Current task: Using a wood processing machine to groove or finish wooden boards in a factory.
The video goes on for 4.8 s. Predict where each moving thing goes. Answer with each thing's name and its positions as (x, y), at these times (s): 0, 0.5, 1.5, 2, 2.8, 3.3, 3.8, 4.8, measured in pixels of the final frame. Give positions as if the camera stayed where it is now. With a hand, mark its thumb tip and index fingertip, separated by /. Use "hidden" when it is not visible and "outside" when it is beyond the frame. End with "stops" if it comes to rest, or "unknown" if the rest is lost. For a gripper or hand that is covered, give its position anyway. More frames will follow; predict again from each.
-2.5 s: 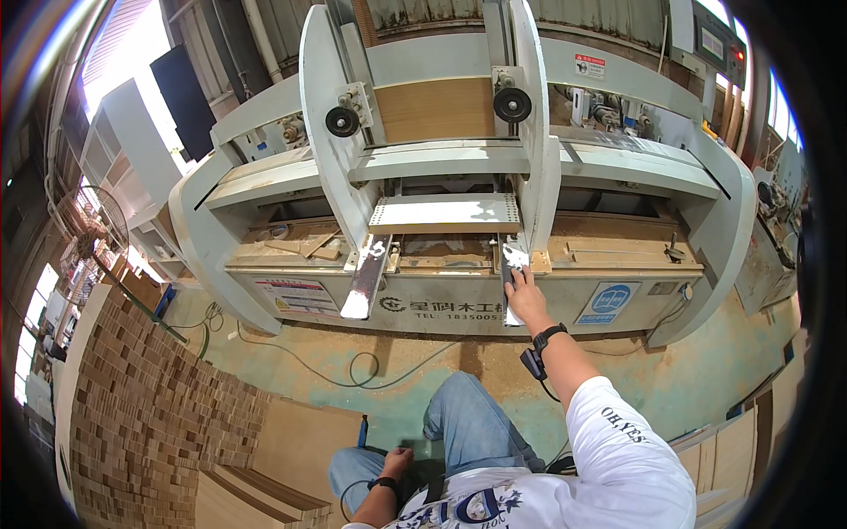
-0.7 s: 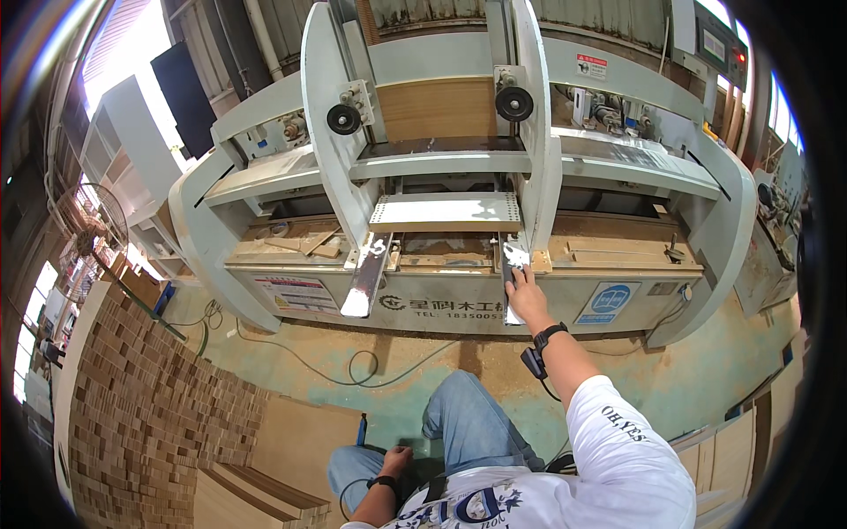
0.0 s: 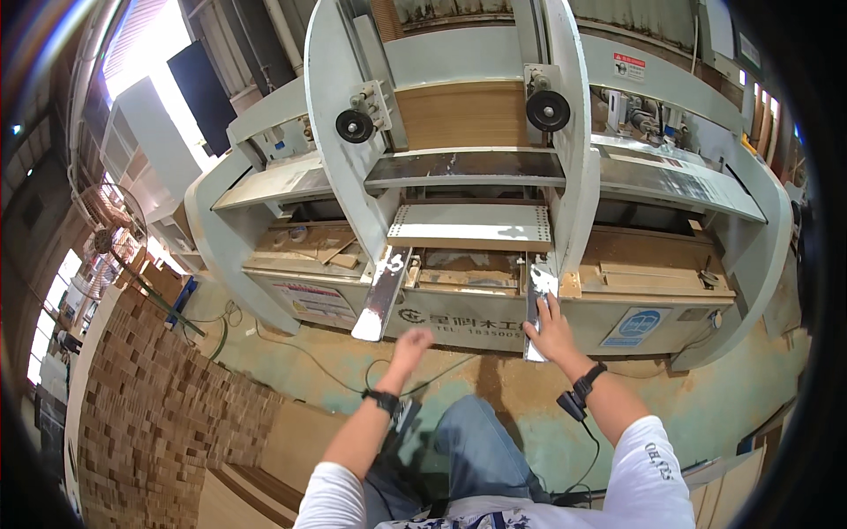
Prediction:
bundle of grooved white-faced boards: (470, 227) (470, 227) (476, 237) (477, 240) (475, 407) (503, 406) (537, 303) (543, 310)
left hand: (430, 335)/(431, 335) (397, 220)/(387, 224) (411, 232)/(397, 220) (459, 268)/(465, 221) (449, 431)/(484, 392) (486, 405)/(519, 426) (464, 408)/(450, 377) (421, 429)/(421, 420)
right hand: (527, 327)/(542, 300) (529, 338)/(544, 308) (529, 339)/(543, 309) (526, 338)/(542, 310) (510, 387)/(518, 349) (530, 432)/(508, 431) (552, 349)/(553, 294) (550, 346)/(538, 293)

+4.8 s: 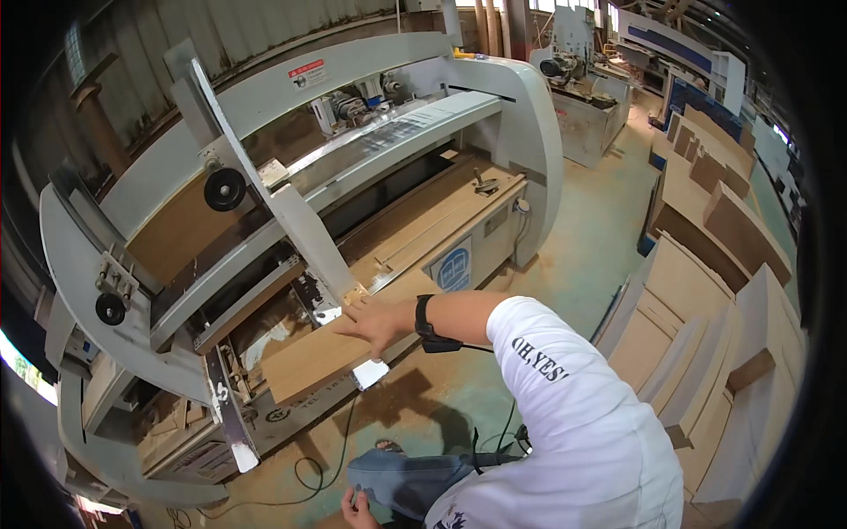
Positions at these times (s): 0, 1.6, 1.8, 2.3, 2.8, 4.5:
bundle of grooved white-faced boards: (347, 341) outside outside outside outside hidden
left hand: (359, 494)/(353, 486) outside outside outside outside outside
right hand: (380, 359)/(336, 329) outside outside outside outside (354, 503)/(349, 500)

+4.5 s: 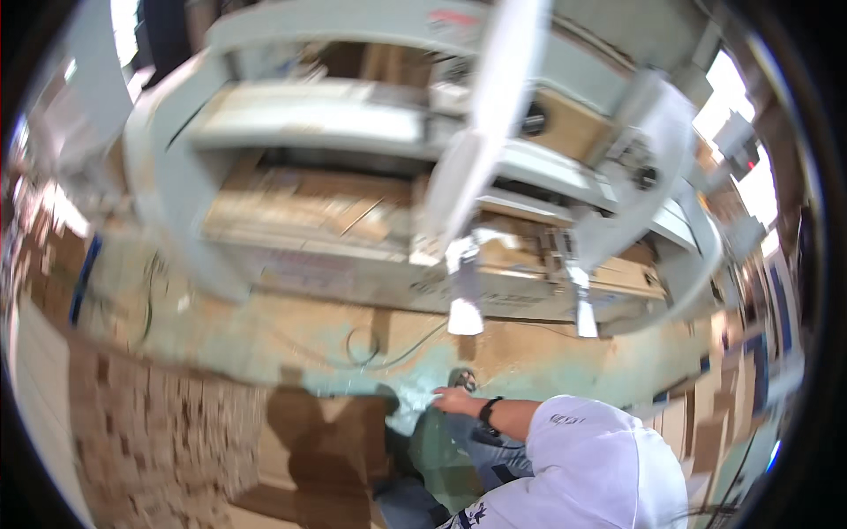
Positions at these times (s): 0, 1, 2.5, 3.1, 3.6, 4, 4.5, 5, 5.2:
bundle of plain brown boards: hidden (633, 465) (613, 426) (686, 316) (677, 99) (622, 18) (583, 43) (560, 89) (560, 89)
left hand: (322, 519)/(300, 515) (600, 382)/(585, 386) (608, 411)/(590, 407) (710, 291)/(686, 287) (690, 56)/(681, 51) outside (562, 1)/outside (601, 26)/(601, 15) (663, 35)/(640, 11)
right hand: (439, 407)/(432, 401) (586, 483)/(575, 482) (607, 435)/(601, 420) (690, 325)/(672, 315) (689, 116)/(666, 109) (635, 24)/(611, 25) (586, 43)/(561, 47) (539, 118)/(530, 122) (536, 135)/(525, 143)

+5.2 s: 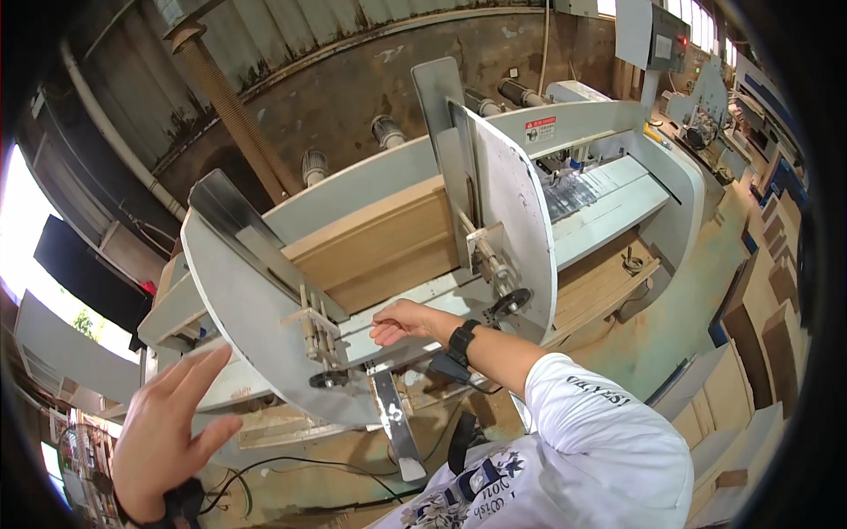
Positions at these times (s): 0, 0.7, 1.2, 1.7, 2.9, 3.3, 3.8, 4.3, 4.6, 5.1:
bundle of plain brown boards: (693, 465) (693, 465) (693, 465) (702, 458) (653, 422) (610, 353) (377, 156) (322, 125) (354, 155) (339, 205)
left hand: (243, 428)/(224, 350) (651, 309)/(629, 284) (670, 466)/(661, 464) (679, 485)/(663, 477) (615, 452)/(597, 448) (531, 457)/(533, 396) (253, 197)/(258, 161) (238, 168)/(237, 141) (264, 191)/(269, 169) (185, 304)/(178, 267)
right hand: (375, 316)/(374, 325) (621, 430)/(614, 430) (659, 498)/(640, 494) (669, 487)/(661, 479) (643, 436)/(622, 415) (611, 352)/(574, 352) (395, 155)/(371, 169) (320, 134)/(314, 148) (333, 176)/(326, 189) (393, 295)/(387, 315)

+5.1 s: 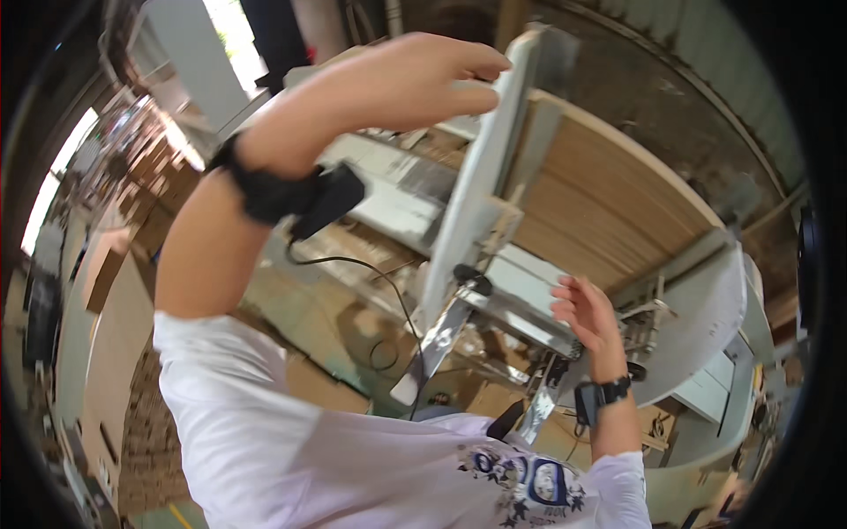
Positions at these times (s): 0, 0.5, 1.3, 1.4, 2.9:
left hand: (489, 104)/(500, 67) (335, 359)/(332, 353) (401, 301)/(403, 290) (401, 301)/(403, 289) (615, 436)/(610, 430)
right hand: (582, 276)/(559, 282) (553, 347)/(537, 353) (526, 429)/(514, 435) (526, 430)/(515, 435) outside

